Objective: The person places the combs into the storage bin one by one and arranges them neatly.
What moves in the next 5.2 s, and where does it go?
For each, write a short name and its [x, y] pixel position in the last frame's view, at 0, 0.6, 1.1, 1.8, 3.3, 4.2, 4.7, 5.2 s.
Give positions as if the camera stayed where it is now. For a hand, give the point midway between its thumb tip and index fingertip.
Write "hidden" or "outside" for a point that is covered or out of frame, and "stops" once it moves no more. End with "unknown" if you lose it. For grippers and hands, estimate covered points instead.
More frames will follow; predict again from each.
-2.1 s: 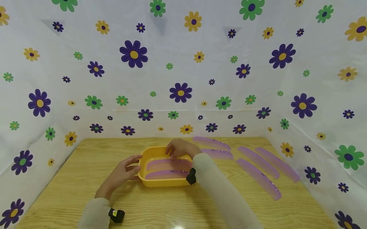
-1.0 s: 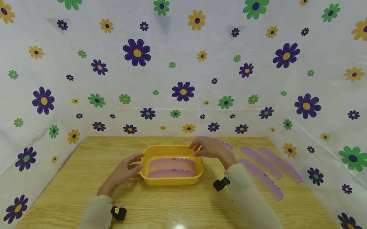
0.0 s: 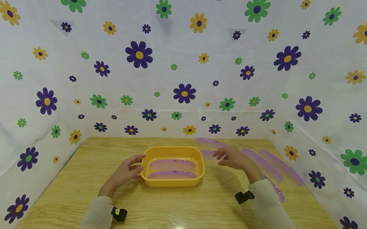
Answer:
right hand: [215, 158] [226, 162] [236, 163] [243, 163] [253, 165] [255, 167] stops

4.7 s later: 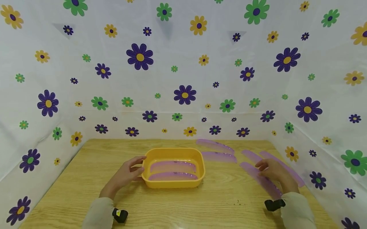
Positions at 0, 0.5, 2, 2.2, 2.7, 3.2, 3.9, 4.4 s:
purple plastic comb: [263, 180] [263, 180] [261, 179] [261, 178] [260, 176] [259, 175] [257, 174] [255, 172]

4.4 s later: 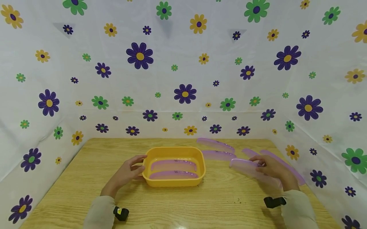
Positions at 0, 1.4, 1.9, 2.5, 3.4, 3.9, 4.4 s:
purple plastic comb: [256, 171] [253, 168] [250, 166] [246, 163] [238, 160] [233, 158] [229, 157]
right hand: [250, 164] [247, 161] [244, 160] [241, 157] [233, 153] [229, 152] [226, 151]

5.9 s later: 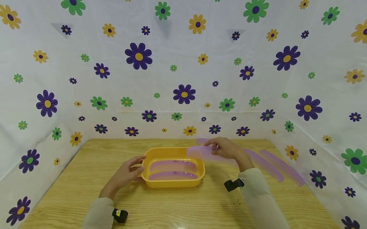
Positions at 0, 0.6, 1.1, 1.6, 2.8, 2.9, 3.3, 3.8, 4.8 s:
purple plastic comb: [212, 155] [207, 153] [200, 153] [195, 154] [185, 158] [184, 159] [180, 160] [176, 162] [173, 166]
right hand: [209, 148] [203, 147] [197, 148] [192, 149] [183, 153] [182, 153] [180, 155] [177, 156] [173, 160]

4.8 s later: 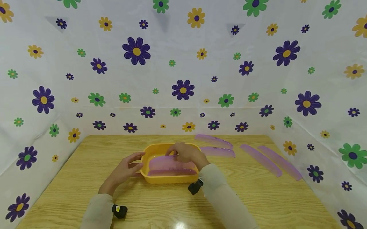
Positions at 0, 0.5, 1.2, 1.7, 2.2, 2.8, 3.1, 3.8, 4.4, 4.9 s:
purple plastic comb: [173, 163] [171, 165] [171, 168] [170, 169] [170, 170] stops
right hand: [172, 157] [171, 159] [170, 162] [170, 163] [170, 163] [172, 164] [172, 164] [172, 164] [173, 161] [178, 155]

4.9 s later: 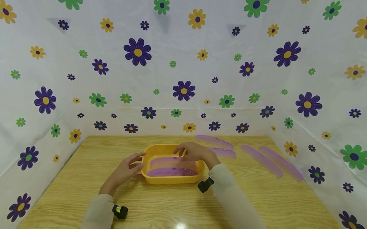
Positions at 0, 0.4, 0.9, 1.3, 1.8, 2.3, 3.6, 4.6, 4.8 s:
right hand: [179, 156] [186, 149] [198, 144] [203, 144] [207, 147] [209, 151] [214, 150] [216, 143] [216, 141]

